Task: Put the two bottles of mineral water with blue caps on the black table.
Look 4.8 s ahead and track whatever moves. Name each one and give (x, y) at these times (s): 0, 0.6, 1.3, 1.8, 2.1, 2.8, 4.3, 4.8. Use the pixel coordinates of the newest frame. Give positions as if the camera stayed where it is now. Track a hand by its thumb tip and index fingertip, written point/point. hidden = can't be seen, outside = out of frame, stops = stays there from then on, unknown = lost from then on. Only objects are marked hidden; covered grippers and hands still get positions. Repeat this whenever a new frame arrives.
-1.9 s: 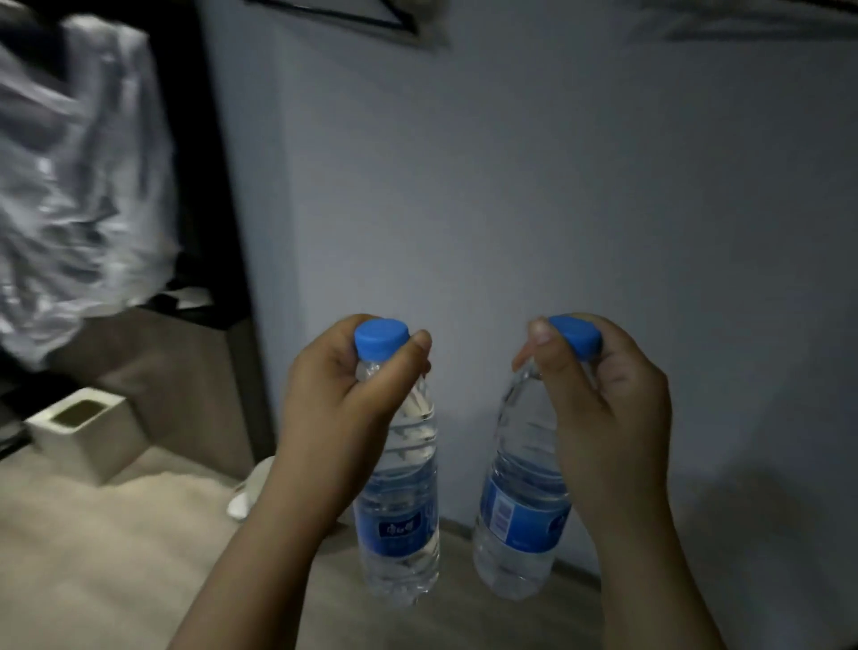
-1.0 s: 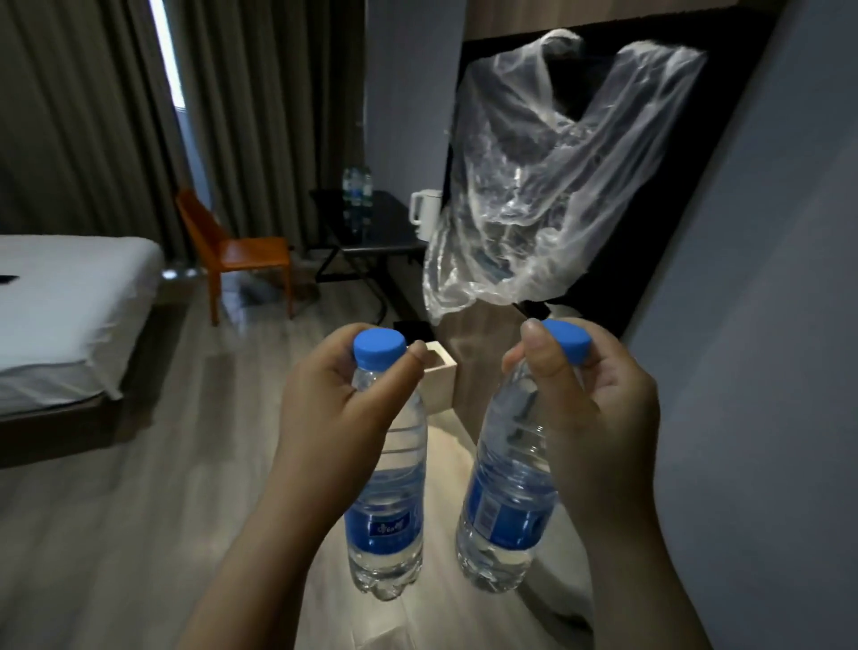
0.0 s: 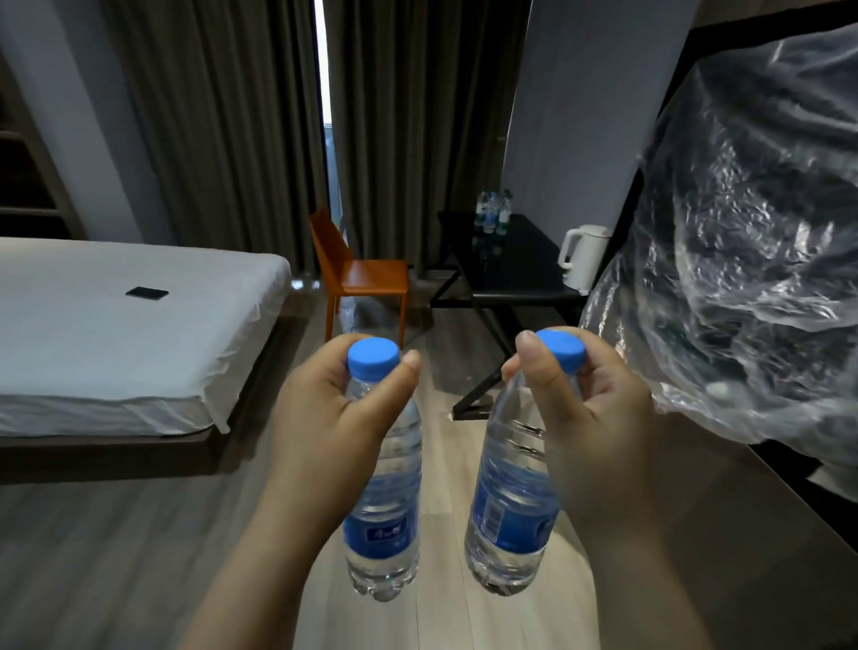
blue-capped water bottle: (382, 474) (397, 285) (404, 212) (394, 185) (407, 178) (425, 166) (468, 184) (476, 193)
blue-capped water bottle: (519, 468) (453, 241) (435, 177) (412, 153) (426, 151) (437, 143) (476, 161) (483, 176)
left hand: (414, 350)/(406, 377) (413, 227)/(409, 240) (412, 173)/(407, 187) (404, 157)/(398, 169) (416, 153)/(412, 161) (434, 151)/(431, 156) (476, 183)/(475, 182) (481, 193)/(482, 193)
right hand: (533, 343)/(517, 362) (465, 209)/(462, 225) (444, 163)/(443, 175) (425, 151)/(425, 159) (436, 146)/(435, 153) (448, 144)/(449, 151) (483, 175)/(487, 179) (488, 193)/(494, 192)

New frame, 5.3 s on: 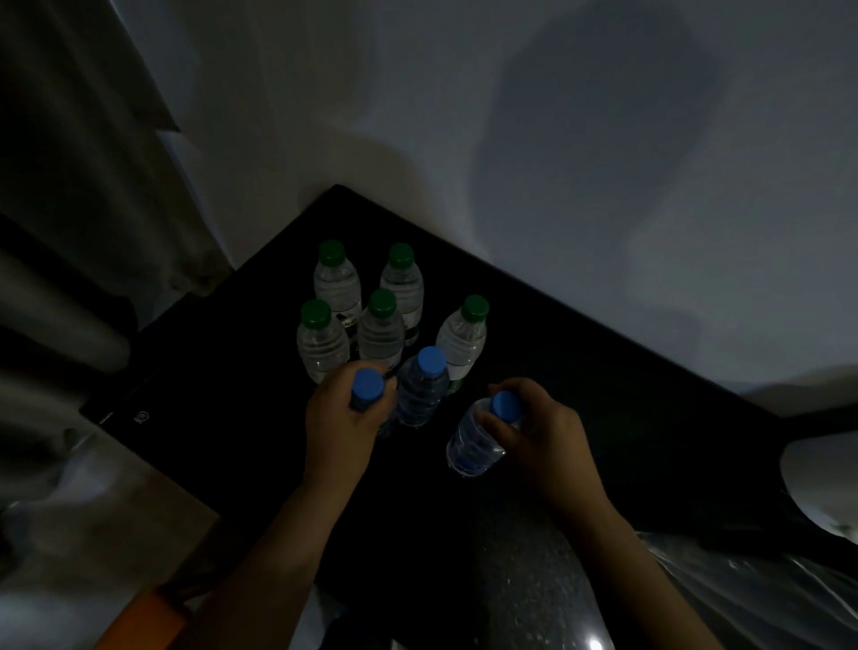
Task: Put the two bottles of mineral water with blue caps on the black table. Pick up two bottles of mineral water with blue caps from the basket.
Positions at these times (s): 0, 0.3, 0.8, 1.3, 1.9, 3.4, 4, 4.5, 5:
blue-capped water bottle: (375, 409) (375, 405) (380, 401) (387, 407) (398, 417) hidden hidden hidden hidden
blue-capped water bottle: (480, 436) (470, 413) (469, 399) (477, 405) (512, 414) hidden hidden hidden hidden
left hand: (392, 381)/(384, 367) (396, 377)/(385, 365) (398, 374)/(386, 366) (431, 377)/(429, 355) (616, 513)/(628, 470) unknown
right hand: (481, 417)/(490, 388) (474, 394)/(485, 366) (476, 384)/(487, 354) (490, 409)/(505, 364) (627, 600)/(633, 582) unknown

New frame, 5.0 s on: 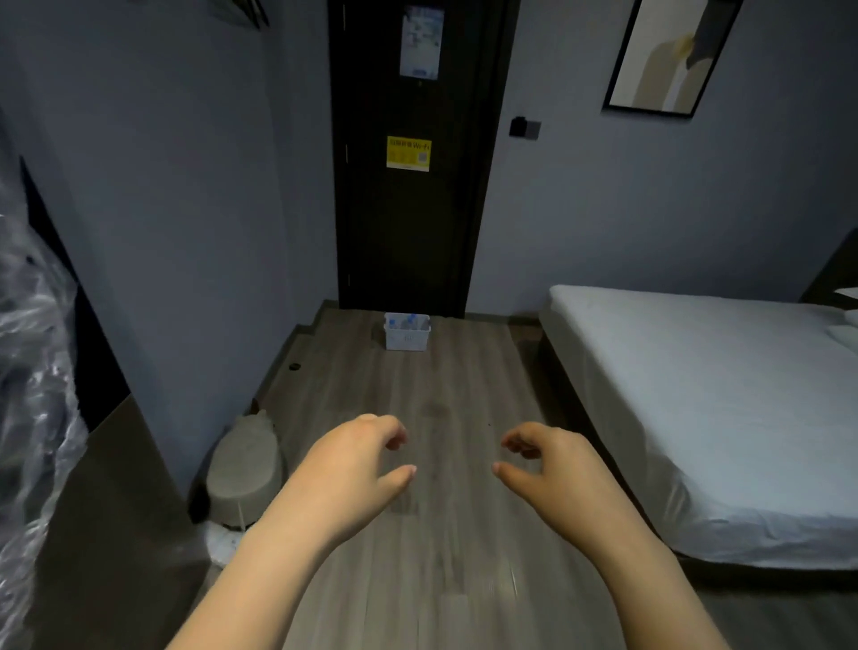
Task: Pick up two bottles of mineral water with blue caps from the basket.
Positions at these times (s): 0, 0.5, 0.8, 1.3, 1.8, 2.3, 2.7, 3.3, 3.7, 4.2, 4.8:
left hand: (418, 459)/(412, 434) (420, 336)/(415, 326) (445, 284)/(440, 277) (447, 255)/(445, 251) (435, 229)/(433, 225) (433, 219)/(432, 216) (429, 220)/(428, 217) (417, 228)/(415, 229) (417, 251)/(414, 254) (413, 294)/(410, 295) (412, 322)/(408, 320)
right hand: (490, 463)/(497, 436) (466, 343)/(469, 330) (482, 287)/(483, 277) (474, 254)/(476, 249) (456, 231)/(457, 228) (454, 222)/(454, 220) (449, 223)/(449, 222) (438, 230)/(438, 230) (437, 251)/(437, 251) (426, 289)/(425, 288) (414, 314)/(414, 311)

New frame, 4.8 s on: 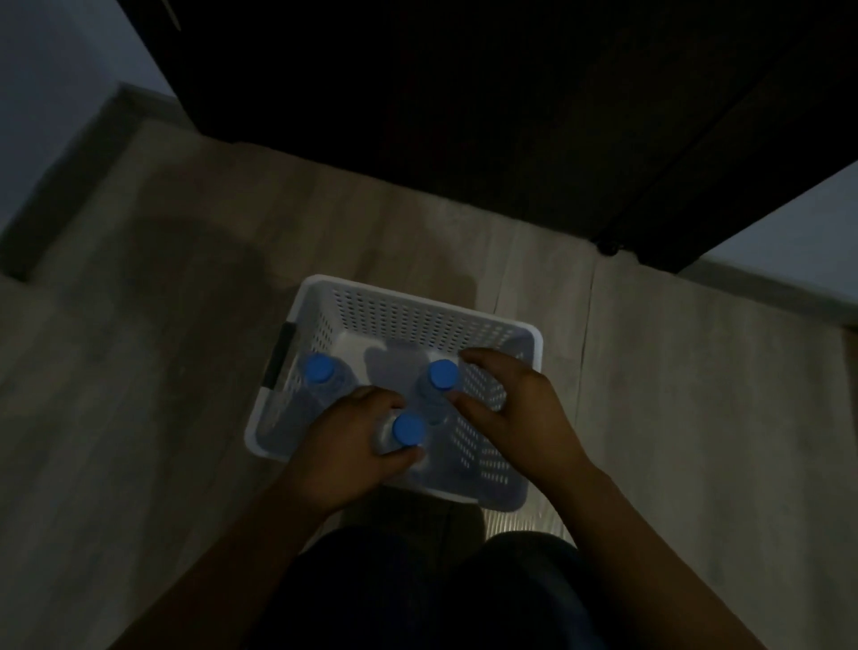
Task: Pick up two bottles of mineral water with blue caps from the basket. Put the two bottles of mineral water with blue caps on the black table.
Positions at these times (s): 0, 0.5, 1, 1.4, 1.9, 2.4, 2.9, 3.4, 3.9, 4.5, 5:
blue-capped water bottle: (398, 437) (397, 434) (383, 423) hidden hidden hidden hidden hidden hidden hidden hidden
blue-capped water bottle: (437, 389) (445, 381) (509, 372) hidden hidden hidden hidden hidden hidden hidden hidden
left hand: (421, 451)/(409, 407) (421, 443)/(424, 404) (412, 441)/(411, 382) unknown
right hand: (451, 395)/(459, 349) (449, 385)/(446, 354) (535, 372)/(536, 321) unknown

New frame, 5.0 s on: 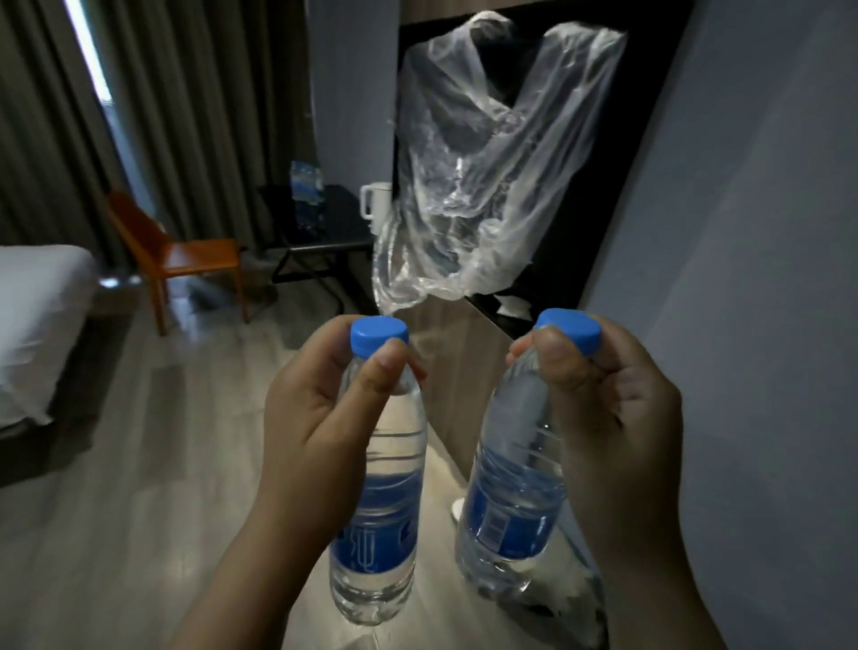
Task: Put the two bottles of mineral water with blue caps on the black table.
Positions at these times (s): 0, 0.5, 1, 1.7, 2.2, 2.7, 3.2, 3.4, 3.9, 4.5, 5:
blue-capped water bottle: (378, 474) (380, 302) (279, 208) (248, 165) (231, 150) (189, 132) (200, 129) (209, 128) (219, 130) (234, 138) (258, 141)
blue-capped water bottle: (521, 461) (454, 282) (334, 201) (285, 159) (261, 148) (215, 133) (222, 131) (229, 128) (236, 130) (247, 138) (273, 147)
left hand: (395, 344)/(416, 348) (381, 222)/(389, 233) (279, 154)/(289, 166) (247, 129)/(254, 139) (228, 124)/(233, 131) (193, 112)/(198, 120) (205, 114)/(207, 118) (212, 115)/(214, 116) (222, 119)/(225, 122) (239, 131)/(240, 132) (262, 137)/(262, 137)
right hand: (560, 340)/(529, 328) (461, 205)/(446, 211) (333, 146)/(331, 151) (283, 124)/(281, 128) (256, 119)/(257, 125) (217, 110)/(219, 115) (223, 111)/(223, 114) (228, 110)/(229, 112) (237, 116)/(240, 117) (250, 130)/(253, 130) (274, 145)/(276, 141)

